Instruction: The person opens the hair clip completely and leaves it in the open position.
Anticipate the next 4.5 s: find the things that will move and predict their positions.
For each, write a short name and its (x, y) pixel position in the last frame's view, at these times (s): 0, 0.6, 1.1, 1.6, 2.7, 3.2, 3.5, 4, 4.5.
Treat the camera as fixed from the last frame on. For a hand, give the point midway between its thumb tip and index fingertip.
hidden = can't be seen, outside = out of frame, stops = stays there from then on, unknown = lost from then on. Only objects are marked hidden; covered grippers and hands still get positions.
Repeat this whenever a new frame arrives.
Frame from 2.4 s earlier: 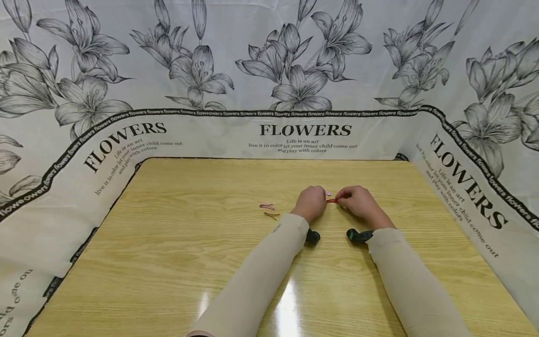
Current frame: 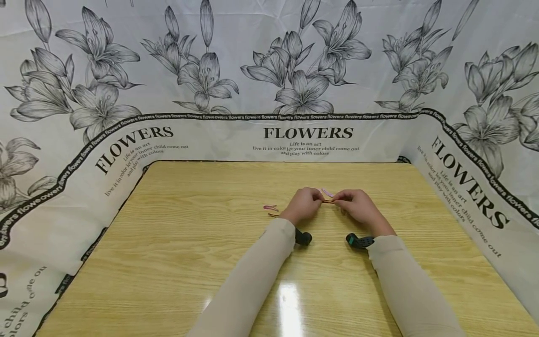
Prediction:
red hair clip: (328, 201) (322, 200) (314, 200) (306, 202) (292, 205) (289, 206) stops
left hand: (331, 201) (323, 200) (316, 200) (309, 202) (295, 205) (291, 205) stops
right hand: (341, 200) (335, 199) (328, 199) (320, 200) (306, 204) stops

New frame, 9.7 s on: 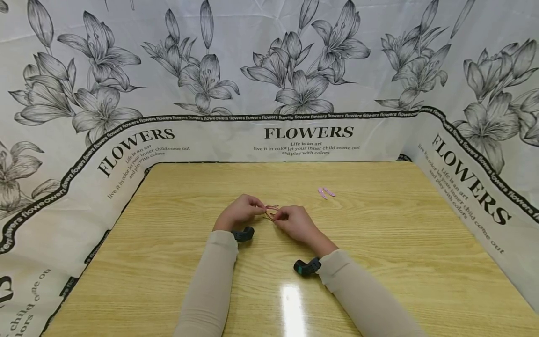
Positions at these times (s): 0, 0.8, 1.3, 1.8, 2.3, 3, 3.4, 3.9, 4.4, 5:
left hand: (274, 210) (274, 212) (273, 213) (273, 212) (272, 212) (272, 212) (278, 208) (286, 197) (295, 192) (307, 191)
right hand: (282, 221) (281, 222) (281, 221) (281, 221) (281, 221) (281, 220) (283, 216) (290, 207) (304, 201) (316, 197)

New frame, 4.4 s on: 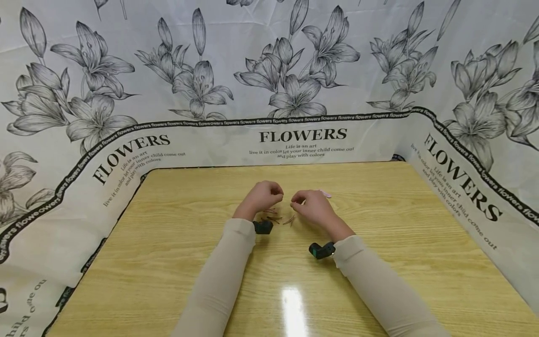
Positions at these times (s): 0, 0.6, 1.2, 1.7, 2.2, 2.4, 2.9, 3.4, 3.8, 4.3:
left hand: (291, 195) (302, 193) (309, 191) (313, 191) (317, 192) (318, 191) (321, 192) stops
right hand: (299, 203) (311, 199) (319, 200) (324, 200) (328, 200) stops

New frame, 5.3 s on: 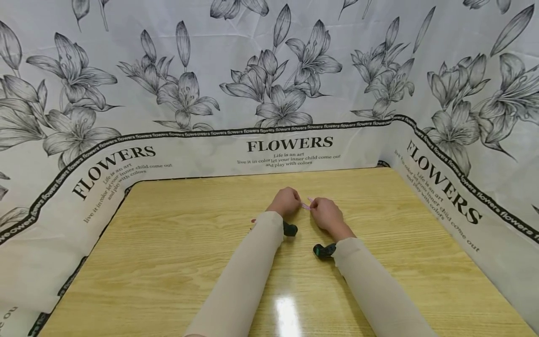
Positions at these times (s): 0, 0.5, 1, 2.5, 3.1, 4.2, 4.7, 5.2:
pink hair clip: (306, 205) (305, 205) (302, 205) (290, 208) (282, 211) (276, 212) stops
left hand: (307, 204) (306, 204) (304, 203) (293, 207) (287, 209) (280, 211) stops
right hand: (319, 208) (318, 205) (315, 205) (302, 207) (295, 209) (290, 211) stops

